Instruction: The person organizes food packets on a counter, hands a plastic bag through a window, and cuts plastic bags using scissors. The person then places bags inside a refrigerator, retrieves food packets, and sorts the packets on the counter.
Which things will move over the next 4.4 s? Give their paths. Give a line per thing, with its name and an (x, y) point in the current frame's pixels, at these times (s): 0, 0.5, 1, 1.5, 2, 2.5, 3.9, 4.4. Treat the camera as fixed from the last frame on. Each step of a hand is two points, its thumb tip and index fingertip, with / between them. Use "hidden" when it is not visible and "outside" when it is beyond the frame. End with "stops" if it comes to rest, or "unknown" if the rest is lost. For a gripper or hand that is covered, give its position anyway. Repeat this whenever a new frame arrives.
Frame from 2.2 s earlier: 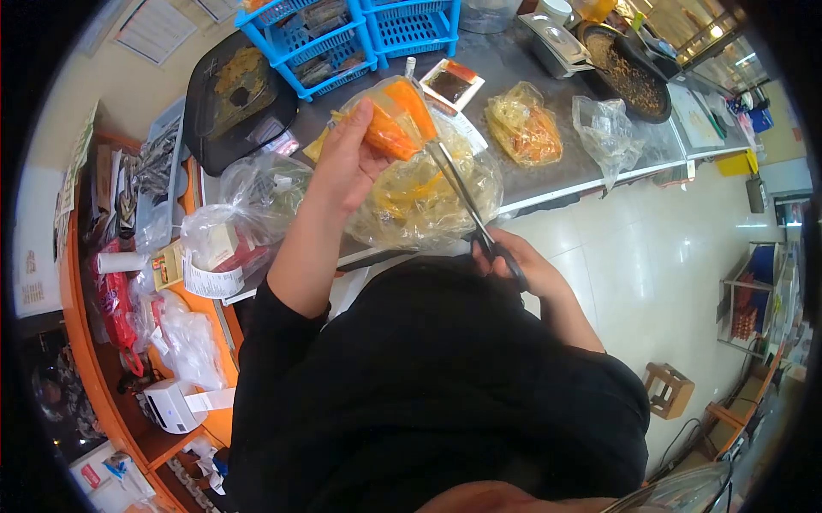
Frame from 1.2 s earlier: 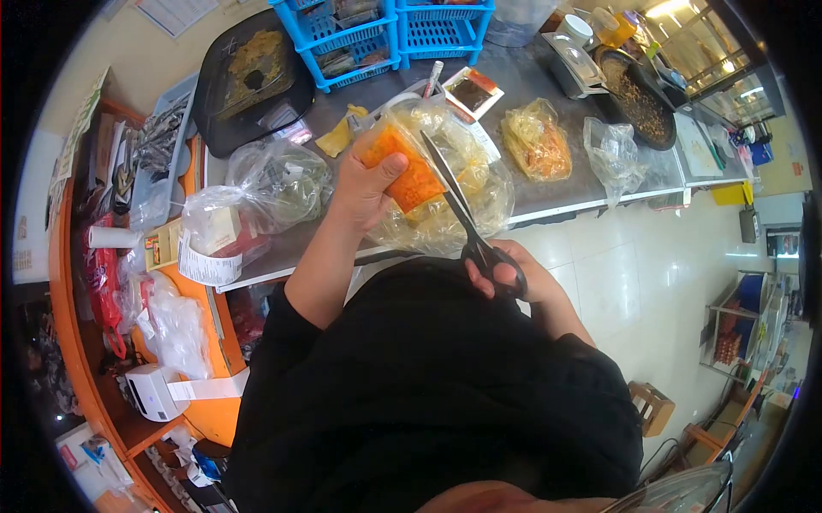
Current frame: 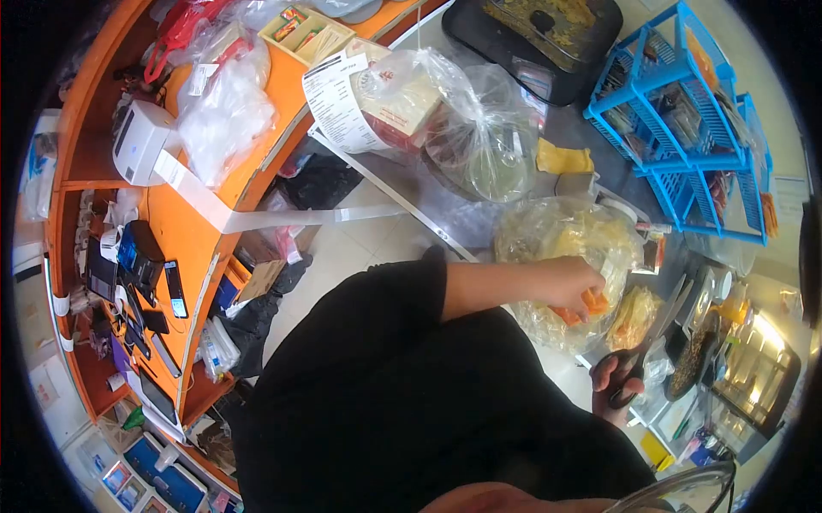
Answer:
black-handled scissors: (641, 350) (643, 349) (671, 333) (659, 349) (628, 360) (659, 230) (603, 18) (698, 251)
small orange food packets: (586, 305) (565, 279) stops
bagged takeaway order with receipt: (437, 122) (437, 122) (437, 122) (451, 126) (428, 99) (159, 40) hidden hidden
left hand: (580, 323)/(584, 298) (571, 273)/(557, 278) (384, 147)/(429, 169) (419, 26)/(434, 65) outside/(437, 25) unknown
right hand: (642, 391)/(614, 360) (648, 383)/(618, 358) (675, 373)/(646, 338) (649, 397)/(629, 344) (603, 391)/(585, 345) (658, 278)/(620, 243) (613, 46)/(558, 37) (693, 321)/(624, 243)

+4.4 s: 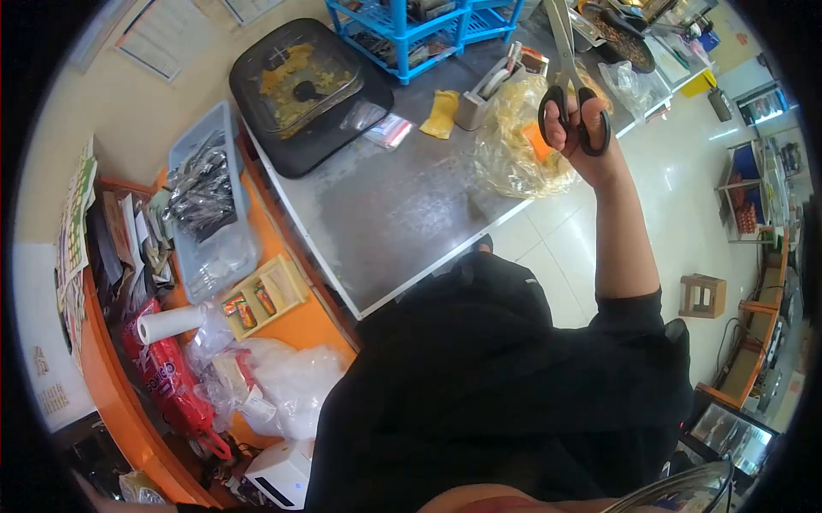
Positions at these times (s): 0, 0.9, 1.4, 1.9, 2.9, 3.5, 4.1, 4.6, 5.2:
black-handled scissors: (569, 74) (672, 83) (672, 77) (661, 65) (678, 87) (669, 85) (683, 88) (670, 121) (664, 117)
small orange food packets: (536, 141) (545, 138) (547, 135) outside outside outside outside outside hidden
right hand: (609, 100)/(548, 117) (689, 99)/(667, 105) (687, 91)/(667, 96) (677, 77)/(657, 83) (692, 98)/(672, 106) (681, 89)/(664, 101) (691, 101)/(678, 102) (666, 133)/(663, 135) (658, 132)/(659, 132)

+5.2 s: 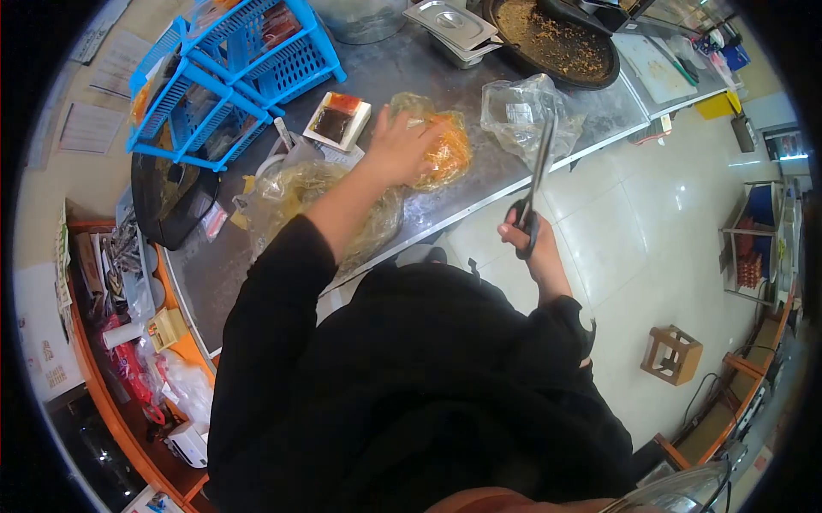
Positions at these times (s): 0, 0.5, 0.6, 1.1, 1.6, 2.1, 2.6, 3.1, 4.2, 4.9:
black-handled scissors: (532, 195) (476, 135) (467, 126) (475, 127) (533, 101) (535, 102) (542, 88) (542, 85) (511, 116) (540, 143)
left hand: (434, 153)/(432, 139) (409, 168)/(390, 167) (409, 160)/(382, 153) (395, 134)/(397, 141) (372, 99)/(389, 96) (371, 103)/(389, 101) (376, 129)/(390, 114) (369, 137)/(383, 118) (429, 175)/(385, 142) (426, 149)/(429, 133)
right hand: (497, 230)/(510, 226) (451, 164)/(478, 166) (444, 152)/(472, 151) (457, 142)/(465, 141) (490, 125)/(516, 122) (491, 122)/(517, 118) (495, 102)/(519, 100) (490, 98)/(515, 95) (484, 132)/(495, 133) (508, 159)/(519, 159)

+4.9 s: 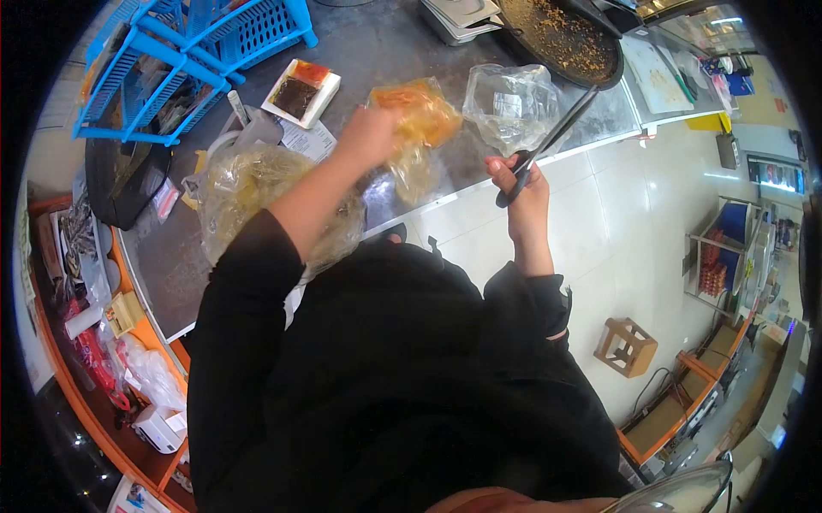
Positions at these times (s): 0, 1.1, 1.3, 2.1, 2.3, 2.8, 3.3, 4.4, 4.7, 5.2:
black-handled scissors: (534, 155) (467, 157) (427, 163) (383, 173) (381, 167) (380, 178) stops
large yellow-stained plastic bag: (267, 205) (268, 215) (263, 218) (259, 209) (257, 211) (248, 219) (245, 235) (500, 124) (568, 179) hidden
labelled bag of orange packets: (414, 123) (397, 110) (397, 110) (397, 110) (397, 110) (397, 110) (397, 110) (407, 110) (404, 110) (425, 80)
empty clear plastic bag: (511, 106) (511, 106) (511, 106) (511, 106) (511, 106) (511, 106) (511, 106) (501, 93) (568, 133) hidden
left hand: (399, 136)/(404, 117) (221, 221)/(187, 201) (252, 275)/(184, 247) (234, 281)/(227, 273) (221, 270)/(214, 259) (225, 259)/(214, 233) (234, 264)/(238, 237) (413, 181)/(407, 115) (396, 132)/(408, 90) (432, 87)/(422, 74)
right hand: (492, 163)/(504, 164) (447, 182)/(453, 175) (417, 193)/(429, 195) (377, 200)/(392, 191) (375, 198)/(395, 194) (266, 261)/(288, 193) (248, 275)/(248, 253) (520, 125)/(522, 120) (587, 189)/(587, 178) unknown

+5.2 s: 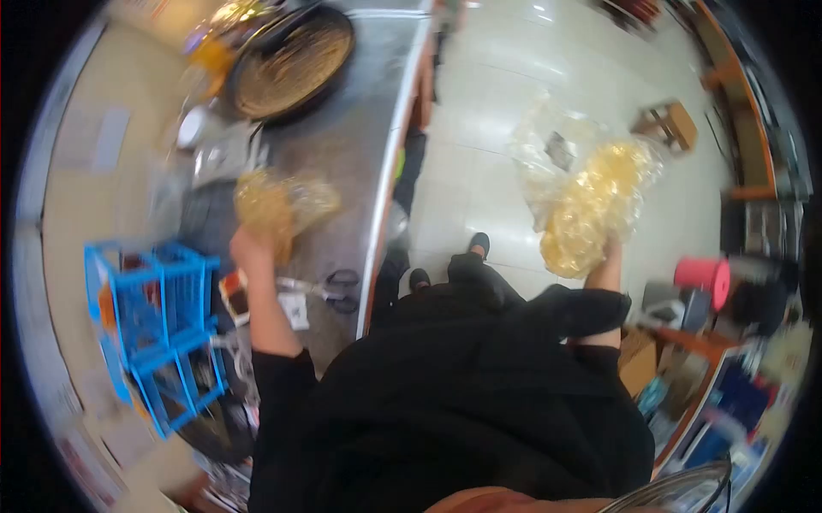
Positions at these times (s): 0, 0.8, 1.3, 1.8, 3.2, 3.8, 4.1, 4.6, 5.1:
large yellow-stained plastic bag: hidden hidden (734, 240) (764, 219) (789, 184) (792, 196) (791, 198) (780, 184) (771, 199)
labelled bag of orange packets: (276, 208) (586, 63) (694, 67) (731, 102) (760, 120) (767, 120) (767, 125) (770, 143) (775, 181)
empty clear plastic bag: hidden hidden (750, 225) (774, 205) (794, 177) (791, 186) (789, 188) (783, 187) (774, 207)
glass refrigerator door: hidden (768, 225) (768, 225) (768, 225) (768, 225) (800, 243) (797, 247) (785, 243) (768, 251)
left hand: (267, 223)/(257, 224) (609, 74)/(599, 64) (704, 73)/(697, 65) (738, 107)/(734, 102) (761, 118)/(758, 115) (767, 118)/(766, 116) (768, 122)/(766, 120) (771, 141)/(770, 141) (776, 176)/(775, 178)

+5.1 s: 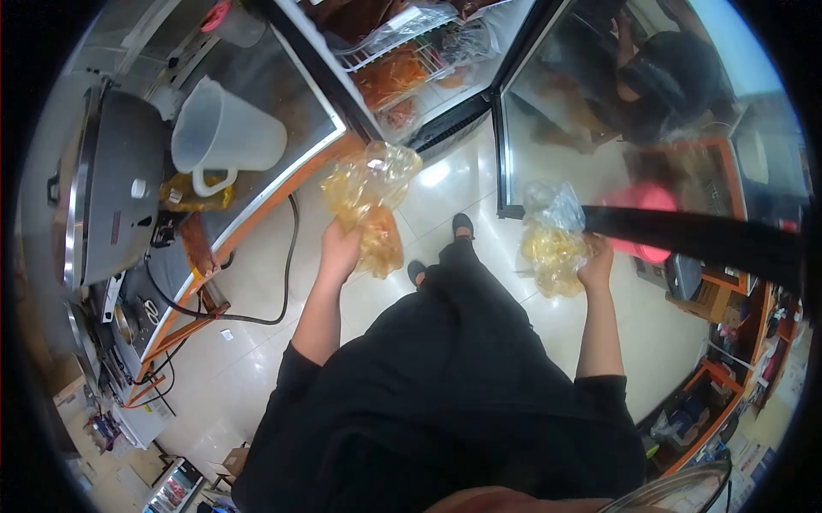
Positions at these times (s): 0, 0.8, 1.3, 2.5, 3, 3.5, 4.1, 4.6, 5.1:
large yellow-stained plastic bag: (554, 254) (564, 257) (479, 172) (441, 130) (428, 146) stops
labelled bag of orange packets: (370, 205) (413, 65) (371, 92) stops
empty clear plastic bag: (552, 205) (569, 221) (488, 143) hidden hidden hidden hidden hidden hidden
glass refrigerator door: (629, 141) (608, 157) (490, 123) stops
left hand: (359, 227)/(360, 215) (423, 61)/(421, 59) (407, 127)/(388, 113) (399, 122)/(396, 110) (402, 128)/(403, 122) (404, 127)/(396, 121) (412, 139)/(408, 136) (411, 142)/(405, 137) (411, 146)/(406, 143)
right hand: (573, 250)/(579, 235) (577, 256)/(583, 246) (488, 173)/(492, 165) (443, 115)/(439, 112) (428, 138)/(418, 137) (416, 128)/(406, 120) (412, 133)/(403, 124) (420, 136)/(407, 129) (420, 133)/(410, 132)

